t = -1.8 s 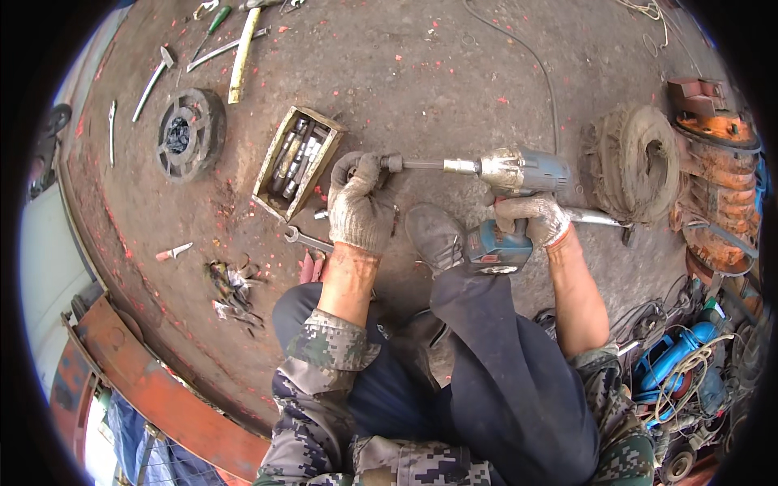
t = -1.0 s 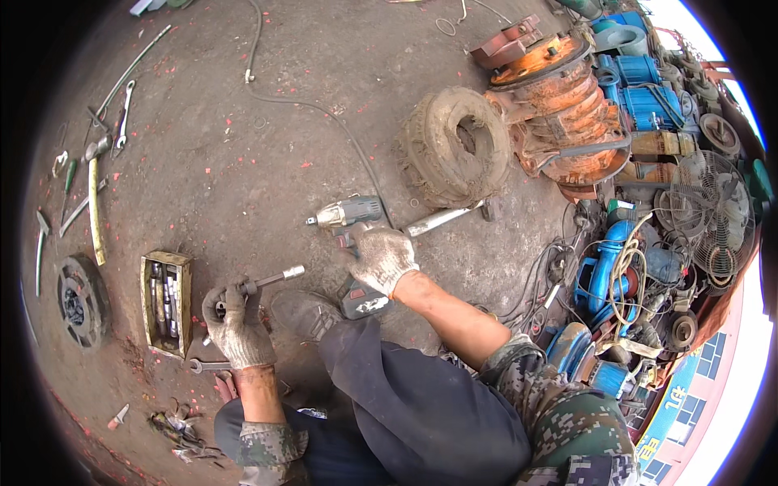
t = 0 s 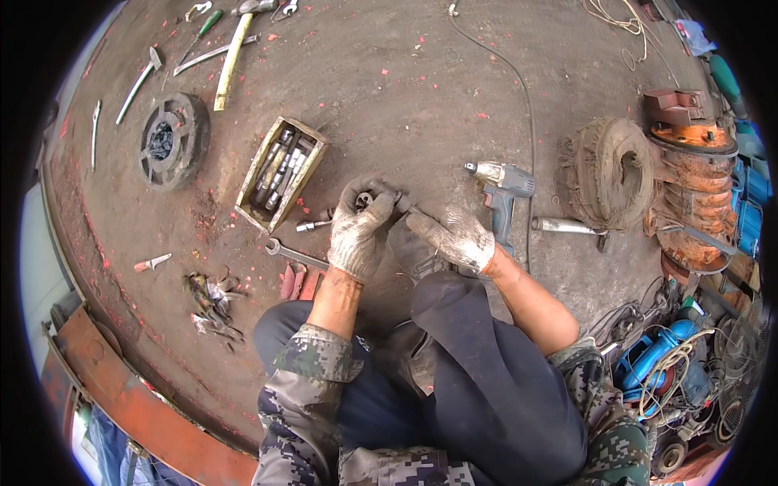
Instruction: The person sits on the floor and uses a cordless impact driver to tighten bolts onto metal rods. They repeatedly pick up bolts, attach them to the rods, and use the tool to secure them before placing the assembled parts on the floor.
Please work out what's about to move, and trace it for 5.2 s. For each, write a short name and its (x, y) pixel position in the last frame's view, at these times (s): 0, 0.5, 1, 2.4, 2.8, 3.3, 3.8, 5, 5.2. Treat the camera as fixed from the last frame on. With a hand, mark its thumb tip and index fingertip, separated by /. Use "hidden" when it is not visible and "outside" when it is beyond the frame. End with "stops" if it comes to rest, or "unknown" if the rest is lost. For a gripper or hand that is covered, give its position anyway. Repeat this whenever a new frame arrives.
cordless impact driver: (503, 200) (503, 200) (503, 200) (503, 200) (502, 208) (463, 212) (497, 226) (509, 224) (512, 226)
long hex bit socket: (416, 210) (416, 216) hidden (395, 248) (360, 228) (356, 214) (400, 252) (428, 198) (436, 200)
round threading die: (363, 200) (361, 201) (334, 185) hidden (339, 254) (338, 246) hidden hidden hidden
rusty socket-head bolt: (399, 202) (399, 205) hidden (359, 175) stops
rusty socket-head bolt: hidden hidden hidden (340, 232) (340, 232) (340, 232) (340, 232) (365, 199) (370, 192)
left hand: (387, 196)/(383, 182) (392, 194)/(382, 183) (354, 172)/(341, 169) (368, 238)/(374, 237) (331, 227)/(347, 224) (322, 218)/(339, 222) (376, 273)/(372, 255) (366, 228)/(371, 226) (358, 198)/(378, 185)
right hand: (415, 224)/(409, 212) (420, 236)/(407, 221) (454, 217)/(452, 194) (426, 232)/(438, 210) (496, 207)/(503, 200) (452, 241)/(447, 214) (478, 253)/(464, 217) (484, 244)/(484, 212) (488, 241)/(485, 216)

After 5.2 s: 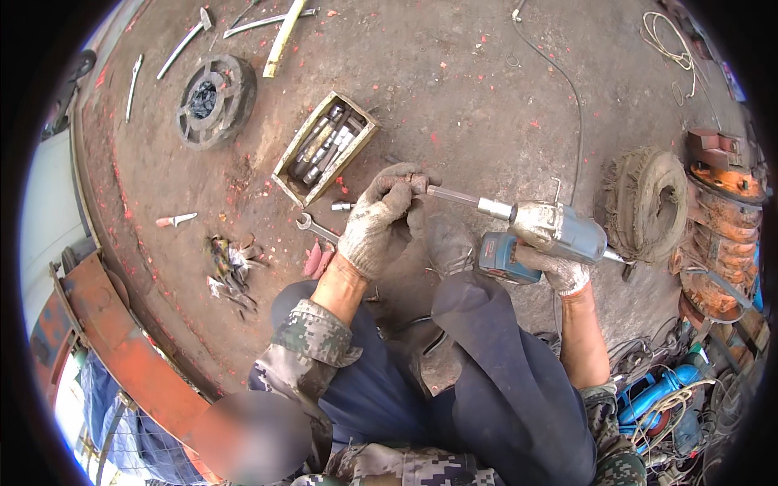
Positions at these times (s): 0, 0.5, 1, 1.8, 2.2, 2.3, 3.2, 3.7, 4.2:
long hex bit socket: (474, 202) (477, 195) (465, 200) (485, 177) (466, 186) (462, 190) (449, 213) (443, 240) (445, 222)
round threading die: hidden hidden (400, 218) (388, 206) (384, 209) (383, 210) (375, 215) (375, 234) (363, 234)
rusty socket-head bolt: (408, 221) (408, 221) (408, 221) (408, 221) (408, 221) (408, 221) (395, 210) (391, 239) (381, 231)
left hand: (400, 187)/(420, 178) (409, 196)/(416, 171) (396, 178)/(416, 192) (382, 172)/(395, 186) (395, 227)/(374, 223) (409, 230)/(387, 222) (394, 229)/(396, 204) (393, 260)/(400, 233) (396, 247)/(396, 214)
right hand: (520, 251)/(520, 225) (527, 242)/(525, 219) (533, 246)/(532, 212) (527, 246)/(533, 215) (515, 250)/(516, 219) (513, 251)/(514, 221) (511, 260)/(507, 216) (534, 264)/(527, 223) (523, 259)/(518, 223)

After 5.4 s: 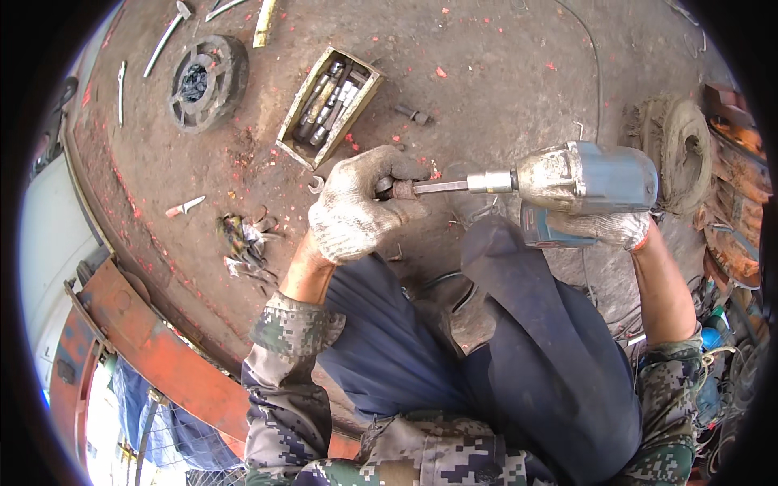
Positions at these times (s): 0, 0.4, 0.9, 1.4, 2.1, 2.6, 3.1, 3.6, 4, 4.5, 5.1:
cordless impact driver: (577, 187) (580, 189) (585, 208) (567, 212) (560, 200) (551, 205) (549, 195) (551, 205) (548, 213) (543, 203) (546, 203)
long hex bit socket: (462, 185) (500, 141) (514, 152) (479, 151) (480, 139) (460, 141) (458, 140) (454, 147) stops
round threading die: (383, 187) (387, 165) (392, 137) (397, 110) (374, 89) (362, 94) (339, 96) (349, 95) (348, 98) stops
rusty socket-head bolt: (402, 190) (432, 131) (455, 128) (425, 125) (408, 105) (392, 109) (380, 113) (389, 118) stops
left hand: (406, 212)/(407, 178) (390, 114)/(414, 111) (413, 108)/(435, 95) (355, 87)/(393, 84) (342, 74)/(371, 68) (323, 79)/(366, 68) (299, 85)/(350, 82) (303, 80)/(341, 82) (294, 75)/(354, 77) (287, 83)/(350, 89) (286, 84)/(350, 82)
right hand: (562, 224)/(548, 181) (555, 208)/(554, 172) (559, 224)/(562, 190) (555, 210)/(544, 171) (532, 213)/(530, 181) (524, 216)/(513, 174) (519, 213)/(513, 174) (525, 218)/(521, 179) (524, 222)/(522, 185) stops

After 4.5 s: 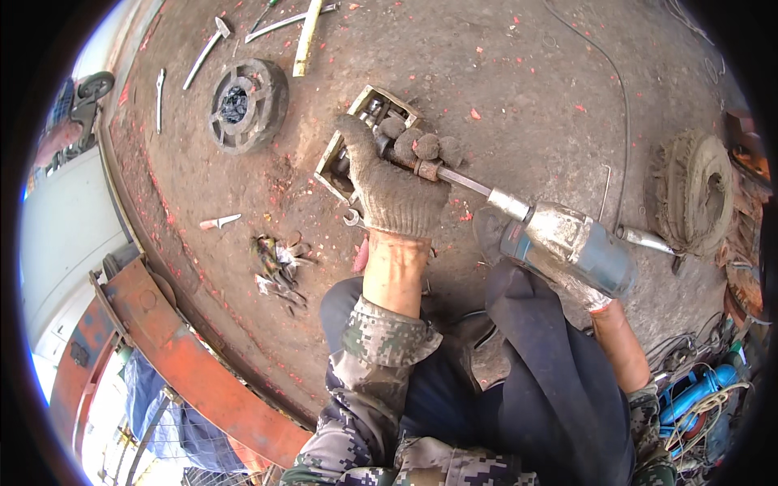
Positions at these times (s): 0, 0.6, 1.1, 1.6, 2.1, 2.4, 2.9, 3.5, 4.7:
cordless impact driver: (569, 249) (572, 249) (576, 242) (576, 237) (572, 233) (569, 230) (564, 227) (559, 229) (582, 217)
long hex bit socket: (485, 192) (487, 191) (494, 184) (502, 180) (487, 176) (482, 176) (469, 174) (470, 176) (512, 168)
rusty socket-head bolt: (421, 168) (423, 164) (422, 157) (429, 159) (425, 159) (421, 160) (419, 155) (422, 159) (454, 156)
left hand: (330, 125)/(391, 135) (330, 124)/(390, 128) (335, 127)/(398, 125) (383, 105)/(404, 128) (389, 108)/(390, 142) (388, 110)/(389, 144) (402, 115)/(406, 137) (408, 118)/(410, 132) (401, 118)/(433, 137)
right hand: (547, 267)/(548, 231) (546, 266)/(548, 233) (546, 258)/(549, 228) (541, 254)/(544, 224) (538, 247)/(537, 206) (534, 248)/(533, 199) (530, 248)/(526, 197) (528, 247)/(528, 204) (566, 232)/(560, 211)

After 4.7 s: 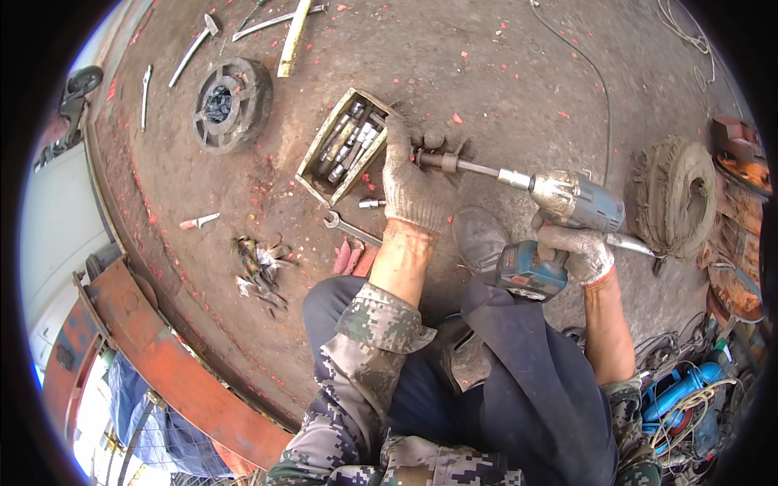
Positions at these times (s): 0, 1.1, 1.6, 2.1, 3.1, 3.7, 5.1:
cordless impact driver: (562, 221) (568, 214) (567, 211) (570, 203) stops
long hex bit socket: (494, 173) (502, 165) (486, 170) (508, 213) hidden hidden (491, 200)
round threading die: hidden (413, 155) (399, 168) (450, 205) hidden hidden hidden
rusty socket-head bolt: (436, 160) (451, 156) (441, 166) (488, 207) hidden (460, 220) (424, 211)
left hand: (385, 123)/(416, 142) (429, 142)/(424, 134) (420, 154)/(407, 147) (475, 195)/(464, 188) (411, 149)/(430, 178) (409, 169)/(429, 191) (413, 183)/(420, 187)
right hand: (545, 235)/(540, 215) (554, 219)/(542, 208) (557, 200)/(554, 204) (502, 221)/(505, 198) (460, 229)/(459, 220) (459, 237)/(459, 229) (484, 217)/(484, 196)

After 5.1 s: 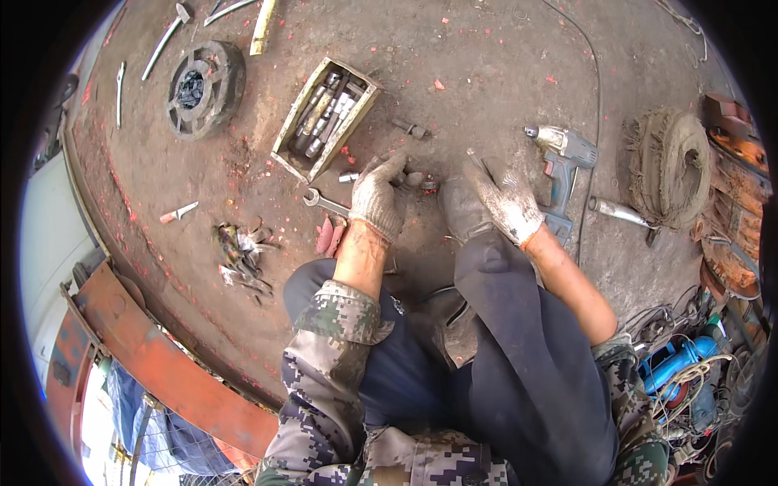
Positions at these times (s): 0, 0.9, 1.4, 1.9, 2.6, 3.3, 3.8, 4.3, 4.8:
long hex bit socket: (481, 168) (479, 173) (464, 171) (465, 180) (465, 179) (443, 183) (438, 185) (434, 194) (467, 206)
round threading die: hidden (436, 186) (425, 164) (429, 179) stops
rusty socket-head bolt: (411, 180) (404, 131) stops
rusty socket-head bolt: (384, 162) (384, 162) (384, 162) (384, 162) (379, 162) (403, 170) (408, 180) (406, 191) (424, 201)
left hand: (398, 151)/(406, 155) (435, 190)/(431, 172) (409, 161)/(416, 149) (411, 170)/(419, 163) (384, 165)/(375, 149) (388, 161)/(400, 150) (405, 175)/(411, 169) (402, 187)/(408, 188) (426, 196)/(428, 199)
right hand: (475, 185)/(474, 164) (475, 186)/(475, 164) (464, 188)/(465, 165) (469, 191)/(467, 176) (470, 193)/(464, 171) (446, 193)/(434, 167) (460, 202)/(446, 175) (461, 210)/(440, 182) (461, 223)/(459, 186)

